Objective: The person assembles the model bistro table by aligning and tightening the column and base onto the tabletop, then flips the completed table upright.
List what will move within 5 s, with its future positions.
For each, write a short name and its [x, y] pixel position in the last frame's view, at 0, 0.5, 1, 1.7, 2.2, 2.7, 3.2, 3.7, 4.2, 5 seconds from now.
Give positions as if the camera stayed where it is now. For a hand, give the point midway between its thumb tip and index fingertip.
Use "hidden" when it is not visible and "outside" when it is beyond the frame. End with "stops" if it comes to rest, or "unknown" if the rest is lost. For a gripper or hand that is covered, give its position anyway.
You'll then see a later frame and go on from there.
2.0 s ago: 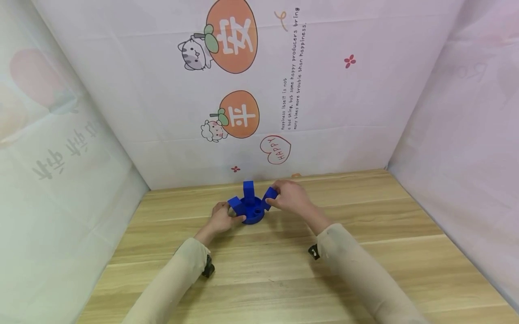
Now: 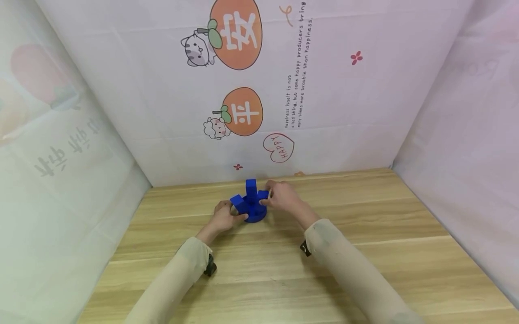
right hand: [268, 197] [263, 200] [259, 201] [259, 203] [260, 199] [260, 197] [263, 195] [266, 200] stops

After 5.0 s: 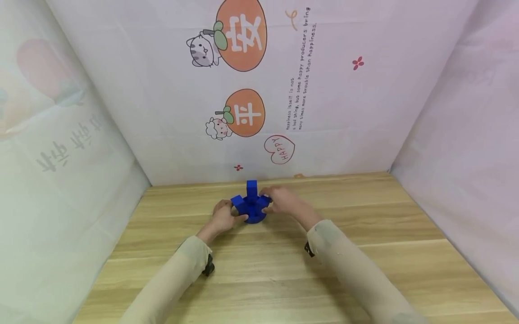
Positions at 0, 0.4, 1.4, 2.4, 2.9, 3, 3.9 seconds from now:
round blue tabletop: [254, 212] [254, 212] [254, 208] [258, 201] [260, 195] [260, 195] [264, 189]
blue table leg: [263, 203] [263, 204] [266, 198] [273, 190] [273, 181] [271, 178] [279, 180]
blue table leg: [251, 191] [251, 190] [255, 186] [261, 179] [261, 180] [261, 184] [264, 206]
blue table leg: [239, 204] [239, 204] [242, 197] [250, 185] [249, 179] stops
left hand: [245, 208] [245, 209] [248, 206] [251, 195] [251, 195] [251, 194] [255, 189]
right hand: [265, 203] [271, 209] [272, 209] [277, 203] [278, 196] [278, 196] [283, 191]

